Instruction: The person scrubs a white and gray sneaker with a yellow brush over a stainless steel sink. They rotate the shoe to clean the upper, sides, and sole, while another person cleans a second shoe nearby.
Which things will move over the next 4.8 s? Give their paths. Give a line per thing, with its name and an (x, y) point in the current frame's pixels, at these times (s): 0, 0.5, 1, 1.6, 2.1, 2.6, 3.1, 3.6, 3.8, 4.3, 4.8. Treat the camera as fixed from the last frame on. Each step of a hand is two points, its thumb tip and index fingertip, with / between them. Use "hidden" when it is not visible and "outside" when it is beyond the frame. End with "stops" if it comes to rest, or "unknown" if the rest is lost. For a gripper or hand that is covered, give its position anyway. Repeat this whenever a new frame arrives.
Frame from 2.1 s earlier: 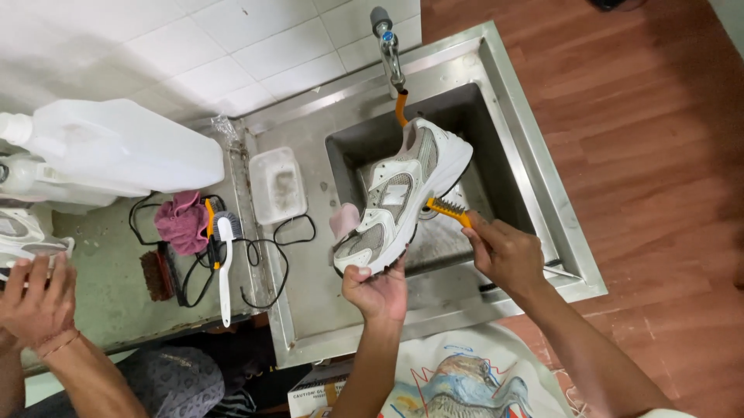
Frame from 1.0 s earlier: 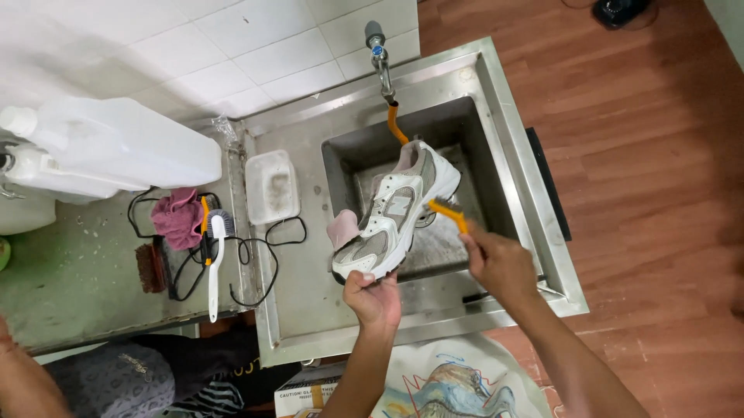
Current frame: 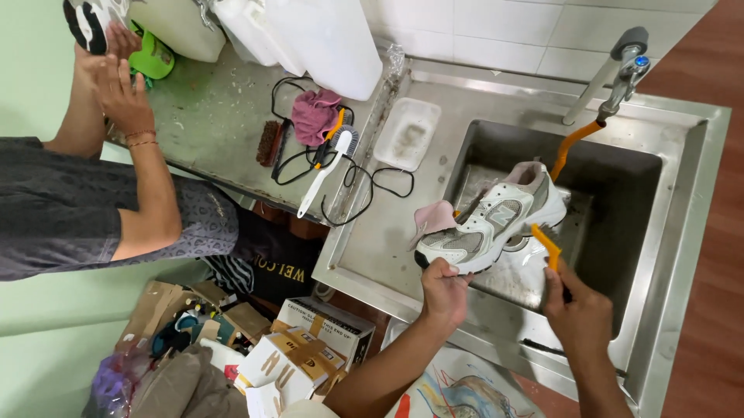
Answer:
white and gray sneaker: (494, 223) (517, 249) (470, 236) (469, 208) (482, 210) (500, 218) (505, 219) (507, 227) (487, 212) (478, 210) (488, 216)
yellow scrub brush: (553, 258) (669, 263) (591, 288) (546, 342) (535, 333) (537, 309) (540, 316) (532, 302) (528, 324) (529, 327) (524, 298)
left hand: (452, 274)/(443, 281) (429, 269)/(449, 235) (467, 245)/(446, 216) (489, 229)/(390, 181) (498, 229)/(407, 177) (509, 232)/(431, 175) (509, 230)/(446, 173) (499, 227)/(448, 176) (477, 212)/(428, 167) (462, 207)/(418, 165) (466, 210)/(429, 167)
right hand: (560, 271)/(569, 256) (646, 273)/(627, 263) (567, 293)/(555, 277) (547, 360)/(552, 343) (540, 347)/(545, 327) (545, 332)/(545, 306) (545, 332)/(549, 308) (535, 325)/(541, 298) (534, 348)/(538, 319) (531, 342)/(536, 318) (528, 326)/(533, 295)

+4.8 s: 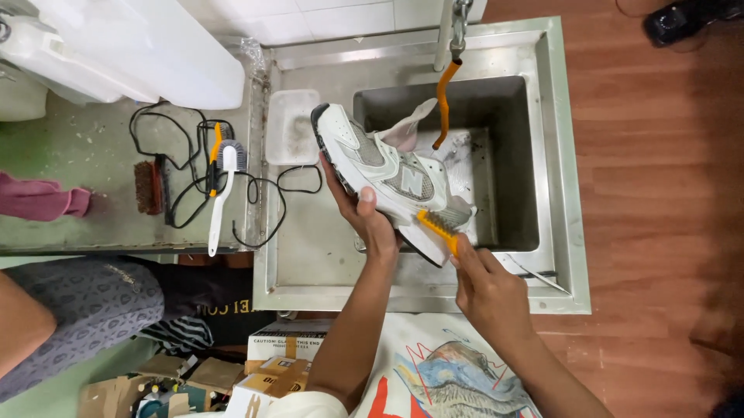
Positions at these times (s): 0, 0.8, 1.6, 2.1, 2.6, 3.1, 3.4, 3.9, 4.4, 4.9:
white and gray sneaker: (392, 182) (364, 175) (379, 180) (382, 181) (369, 176) (386, 180) (390, 181) (349, 175) (335, 176) (406, 177)
yellow scrub brush: (455, 244) (454, 250) (447, 256) (460, 251) (455, 266) (447, 249) (449, 246) (434, 251) (508, 247) (483, 239)
left hand: (366, 185)/(320, 154) (343, 183)/(291, 163) (395, 187)/(305, 163) (401, 190)/(315, 165) (365, 184)/(304, 165) (375, 183)/(317, 161) (373, 178)/(324, 158) (330, 178)/(289, 162) (298, 173)/(283, 150) (398, 257)/(348, 165)
right hand: (468, 267)/(460, 238) (460, 267)/(458, 245) (455, 272)/(452, 260) (462, 271)/(461, 256) (465, 283)/(460, 257) (458, 269)/(453, 245) (458, 266)/(454, 245) (442, 274)/(438, 248) (489, 251)/(492, 257) (423, 270)/(432, 235)

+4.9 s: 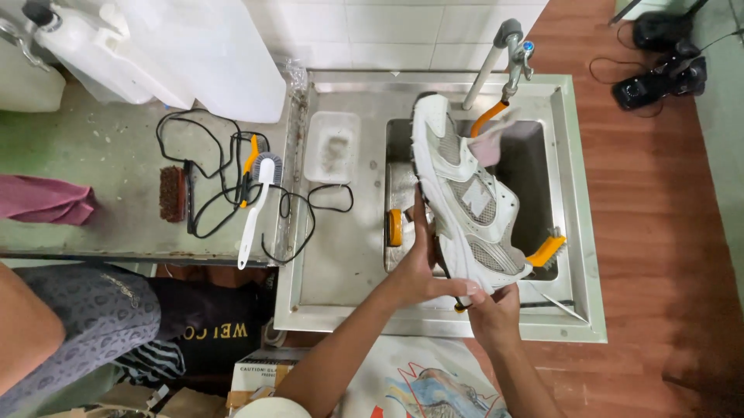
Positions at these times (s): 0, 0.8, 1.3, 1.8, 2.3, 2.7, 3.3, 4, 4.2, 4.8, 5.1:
white and gray sneaker: (465, 200) (471, 247) (489, 259) (488, 263) (467, 242) (455, 234) (369, 238) (342, 259) (325, 263) (377, 246) (410, 259)
yellow scrub brush: (531, 262) (497, 335) (501, 346) (504, 348) (541, 289) (529, 290) (462, 237) (354, 142) (345, 153) (458, 189) (518, 193)
left hand: (471, 274)/(412, 184) (420, 209)/(418, 175) (429, 231)/(444, 188) (435, 245)/(442, 192) (481, 273)/(454, 222) (468, 267)/(449, 233) (379, 266)/(358, 235) (345, 286)/(321, 264) (329, 287)/(314, 265) (378, 268)/(371, 232) (409, 279)/(391, 219)
right hand: (476, 290)/(474, 257) (544, 297)/(474, 301) (533, 295)/(485, 300) (551, 291)/(497, 284) (491, 342)/(499, 291) (466, 330)/(483, 282) (464, 249)/(458, 243) (366, 153)/(357, 150) (352, 161)/(351, 162) (458, 197)/(450, 204) (514, 199)/(508, 194)

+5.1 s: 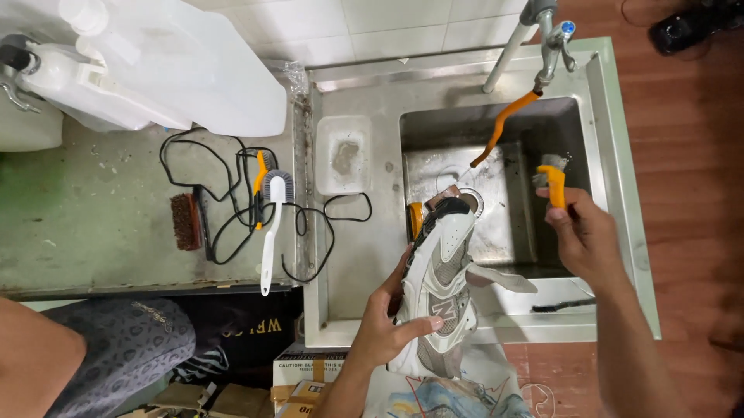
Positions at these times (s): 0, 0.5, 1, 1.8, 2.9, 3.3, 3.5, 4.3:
white and gray sneaker: (439, 290) (476, 309) (483, 310) (485, 308) (501, 299) (498, 296) (500, 294) (491, 286)
yellow scrub brush: (557, 200) (584, 228) (579, 235) (531, 297) (569, 241) (535, 283) (546, 262) (531, 270)
left hand: (441, 317)/(414, 243) (477, 340)/(443, 255) (486, 340)/(450, 259) (489, 333)/(452, 260) (502, 359)/(459, 266) (499, 355)/(459, 262) (508, 352)/(459, 260) (502, 336)/(454, 248)
right hand: (553, 208)/(544, 200) (557, 226)/(562, 213) (547, 234)/(548, 230) (526, 273)/(521, 273) (559, 234)/(548, 234) (534, 267)/(526, 275) (554, 267)/(542, 271) (544, 266)/(532, 271)

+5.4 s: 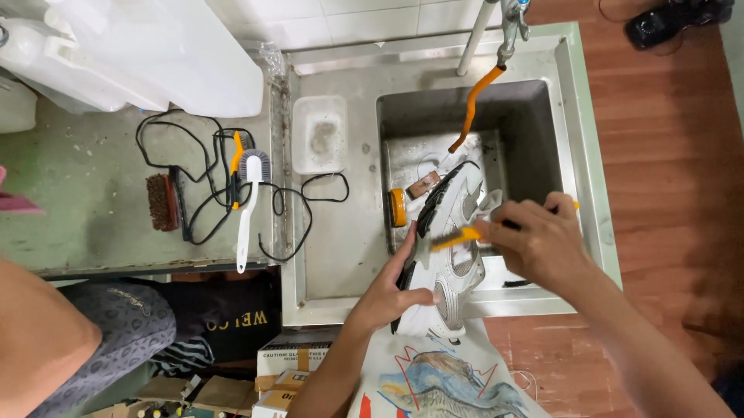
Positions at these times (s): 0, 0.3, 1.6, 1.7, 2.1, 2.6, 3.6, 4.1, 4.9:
white and gray sneaker: (444, 252) (444, 259) (447, 267) (447, 267) (448, 272) (453, 274) (448, 253) (467, 247) (431, 185)
yellow scrub brush: (488, 229) (496, 228) (532, 187) (525, 201) (532, 200) (534, 205) (532, 174) (524, 188) (537, 209)
left hand: (441, 299)/(415, 225) (439, 306)/(419, 226) (431, 320)/(422, 236) (433, 319)/(421, 236) (435, 320)/(425, 235) (440, 319)/(428, 235) (429, 306)/(422, 225) (458, 297)/(441, 219) (452, 211)/(424, 185)
right hand: (495, 228)/(488, 233) (505, 224)/(497, 234) (523, 196)/(520, 188) (517, 206)/(512, 198) (534, 203)/(521, 195) (540, 209)/(521, 204) (524, 192)/(515, 180) (520, 194)/(515, 186) (523, 228)/(523, 216)

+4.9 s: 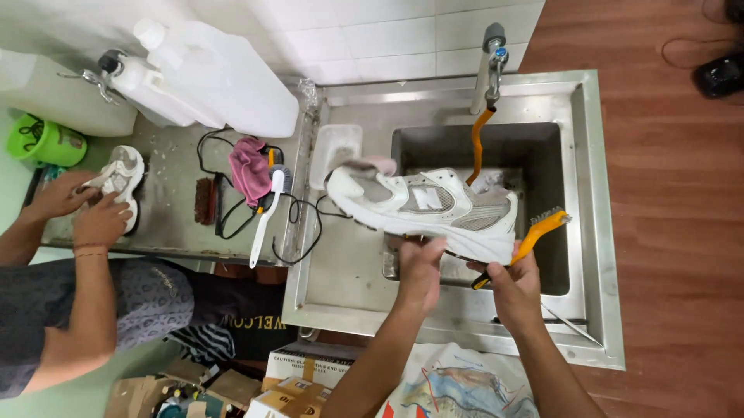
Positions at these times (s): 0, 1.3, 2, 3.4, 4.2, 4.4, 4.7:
white and gray sneaker: (421, 212) (409, 232) (403, 228) (395, 227) (394, 229) (398, 231) (400, 243)
yellow scrub brush: (523, 247) (518, 249) (476, 252) (516, 247) (487, 262) (498, 279) (510, 281)
left hand: (432, 238)/(418, 212) (428, 272)/(399, 231) (423, 263)/(401, 227) (395, 276)/(381, 231) (402, 272)/(392, 234) (406, 266)/(394, 238) (372, 260)/(356, 230)
right hand: (505, 264)/(512, 254) (514, 260)/(511, 258) (486, 253)/(482, 255) (512, 252)/(515, 243) (484, 269)/(483, 263) (497, 279)/(488, 284) (511, 286)/(511, 291)

